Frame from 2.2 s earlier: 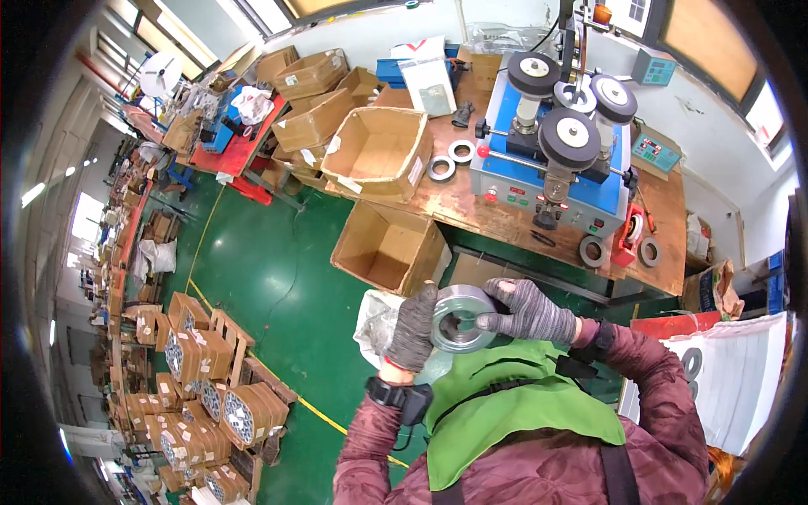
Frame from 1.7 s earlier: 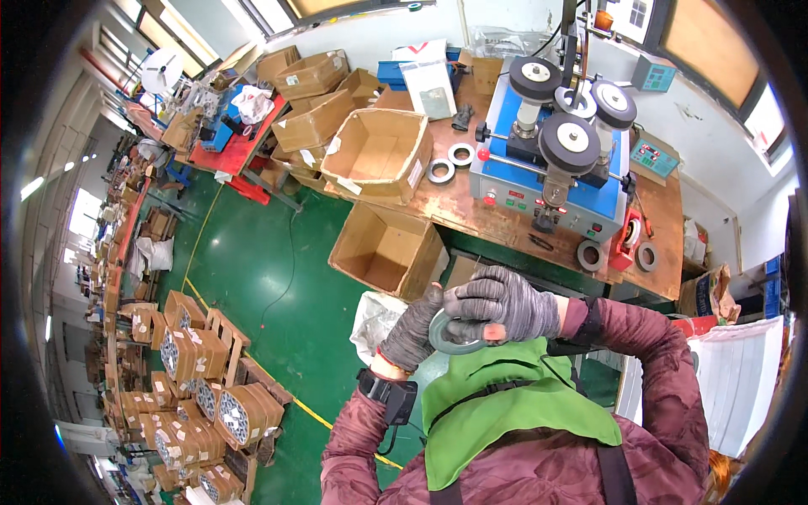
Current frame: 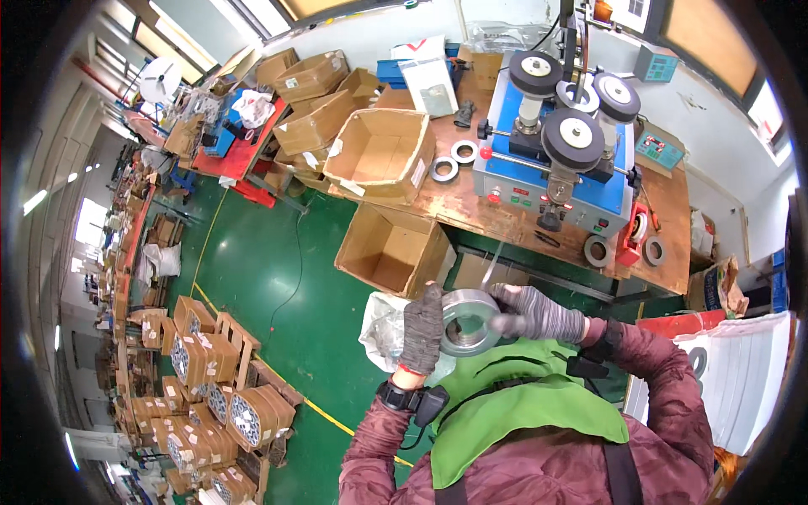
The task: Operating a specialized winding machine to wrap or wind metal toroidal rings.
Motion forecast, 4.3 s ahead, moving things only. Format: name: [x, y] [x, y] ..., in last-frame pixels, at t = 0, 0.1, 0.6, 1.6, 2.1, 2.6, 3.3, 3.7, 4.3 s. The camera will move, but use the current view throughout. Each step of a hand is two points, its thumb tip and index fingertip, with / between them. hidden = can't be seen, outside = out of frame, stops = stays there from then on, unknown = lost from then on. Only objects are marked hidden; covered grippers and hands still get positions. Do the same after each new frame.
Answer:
tape-wrapped metal toroidal ring: [467, 322] [467, 323] [472, 332] [486, 321] [502, 341] [505, 333] [510, 323] [510, 310] [518, 323]
left hand: [437, 293]/[442, 301] [439, 291]/[451, 300] [449, 285]/[463, 284] [462, 299]/[462, 296] [484, 307]/[477, 315] [484, 298]/[486, 315] [489, 280]/[507, 290] [487, 274]/[497, 290] [500, 290]/[496, 301]
right hand: [491, 315]/[494, 311] [487, 328]/[493, 307] [477, 315]/[460, 301] [504, 343]/[498, 332] [504, 293]/[503, 293] [518, 303]/[513, 315] [521, 316]/[509, 301] [532, 312]/[521, 300] [517, 271]/[514, 274]

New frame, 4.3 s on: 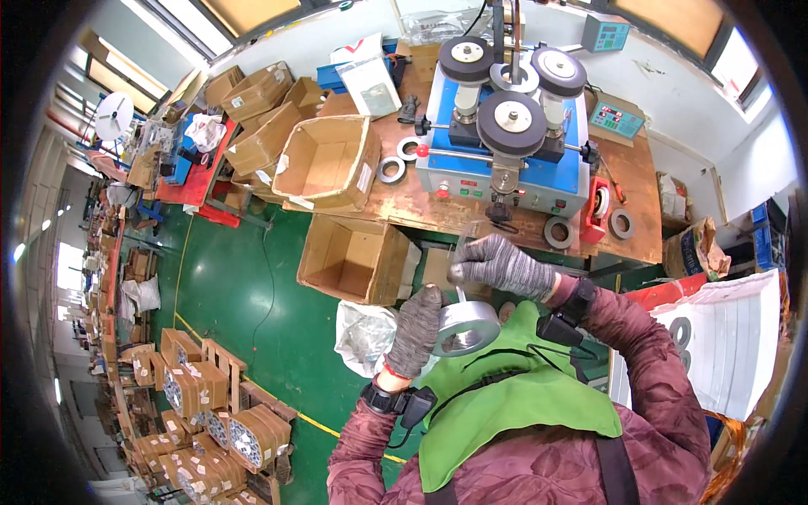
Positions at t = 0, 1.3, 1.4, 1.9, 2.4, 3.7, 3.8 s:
tape-wrapped metal toroidal ring: [466, 328] [469, 306] [468, 300] [475, 306] [482, 311] [383, 358] [380, 358]
small black snips: [504, 227] [504, 227] [504, 227] [504, 227] [504, 227] [523, 226] [519, 231]
left hand: [440, 298]/[442, 307] [446, 267]/[469, 277] [433, 264]/[467, 275] [449, 280]/[448, 286] [467, 274]/[464, 283] [369, 368]/[373, 364] [370, 360]/[376, 356]
right hand: [457, 276]/[457, 278] [489, 317]/[474, 310] [491, 319]/[475, 313] [489, 282]/[487, 273] [492, 284]/[490, 291] [505, 244]/[511, 245] [516, 237]/[521, 240]

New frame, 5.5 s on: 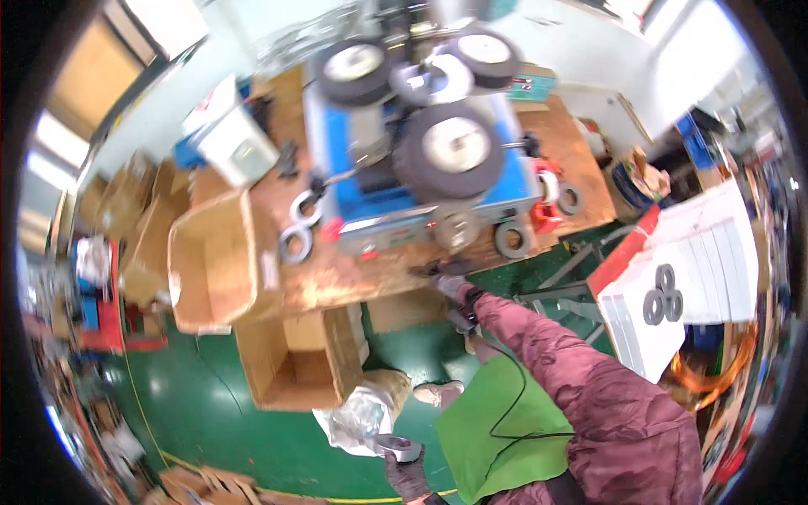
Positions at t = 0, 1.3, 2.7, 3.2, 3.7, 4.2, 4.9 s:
tape-wrapped metal toroidal ring: [396, 448] [491, 315] [499, 328] [516, 297] [544, 283] [543, 260] [564, 254]
small black snips: [427, 270] [452, 249] stops
left hand: [387, 458]/[388, 442] [490, 320]/[482, 315] [494, 331]/[492, 330] [515, 299]/[518, 300] [535, 281]/[542, 282] [552, 268]/[543, 259] [573, 266]/[552, 249]
right hand: [432, 280]/[431, 275] [562, 248]/[559, 248] [555, 235]/[556, 243] [593, 275]/[587, 273] [565, 285]/[567, 279] [573, 258]/[561, 230] [544, 258]/[535, 227]

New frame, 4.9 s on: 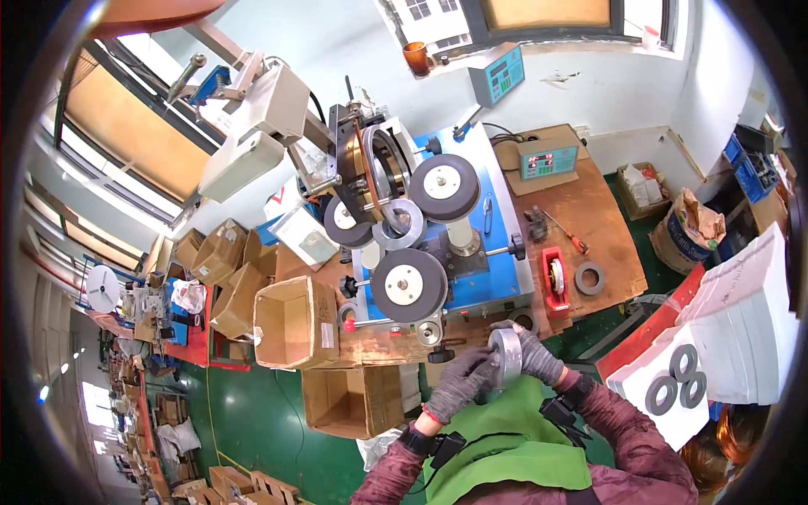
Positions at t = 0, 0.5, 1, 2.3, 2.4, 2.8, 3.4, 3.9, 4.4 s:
tape-wrapped metal toroidal ring: [505, 357] [508, 361] [507, 360] [485, 385] [483, 386] [486, 384] [498, 385] [486, 388] [416, 383]
left hand: [494, 371]/[488, 355] [516, 379]/[500, 374] [515, 381]/[502, 360] [489, 400]/[484, 388] [484, 402]/[478, 391] [487, 402]/[480, 389] [488, 403]/[485, 383] [485, 408]/[479, 390] [420, 405]/[425, 380]
right hand: [491, 359]/[492, 332] [506, 354]/[514, 341] [514, 351]/[518, 342] [556, 312]/[564, 310] [555, 319]/[567, 309] [556, 318]/[570, 307] [517, 380]/[503, 349] [514, 370]/[513, 349] [429, 385]/[409, 358]

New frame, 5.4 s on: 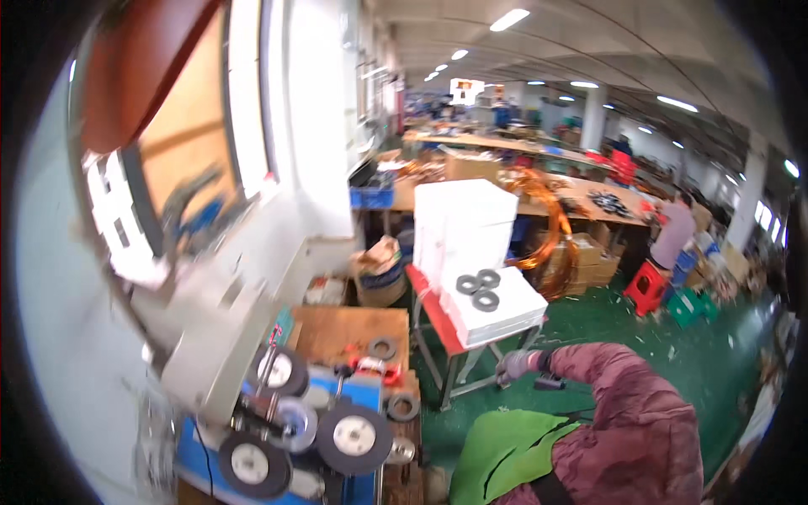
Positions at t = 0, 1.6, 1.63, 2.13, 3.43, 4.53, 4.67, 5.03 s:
tape-wrapped metal toroidal ring: hidden [558, 504] outside [543, 492] [521, 496] [515, 501] [510, 501] outside
left hand: outside outside outside [529, 500]/[526, 499] [508, 500]/[508, 499] [502, 504]/[504, 500] [497, 503]/[498, 500] outside
right hand: [503, 383]/[503, 377] [475, 339]/[476, 335] [475, 339]/[477, 335] [475, 339]/[476, 336] [475, 337]/[476, 333] [481, 336]/[480, 332] stops

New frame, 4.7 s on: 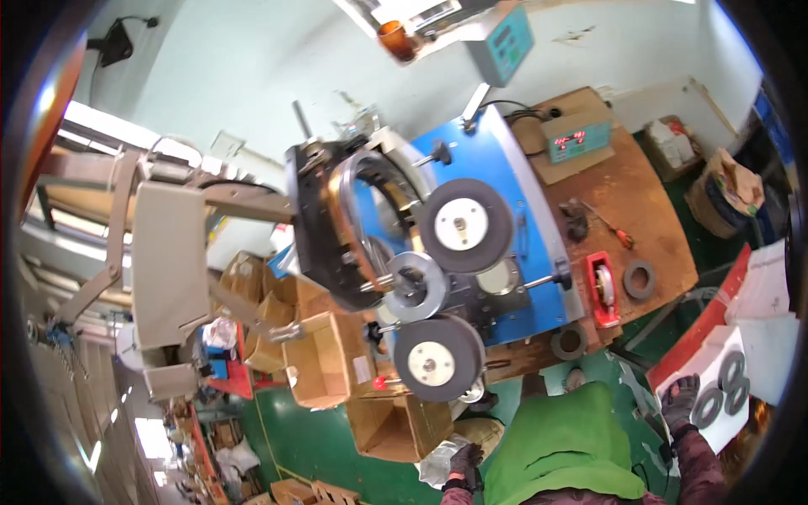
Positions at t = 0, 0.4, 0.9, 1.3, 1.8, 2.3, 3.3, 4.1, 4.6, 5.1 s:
tape-wrapped metal toroidal ring: [472, 454] [470, 455] [479, 473] [460, 464] [469, 467] [472, 467] [469, 457] stops
left hand: [470, 444]/[476, 444] [468, 443]/[475, 443] [484, 466]/[482, 466] [457, 454]/[463, 452] [462, 459]/[467, 456] [466, 457]/[472, 456] [465, 447]/[471, 446] [461, 449]/[466, 448] [460, 443]/[466, 440] [465, 445]/[472, 445]

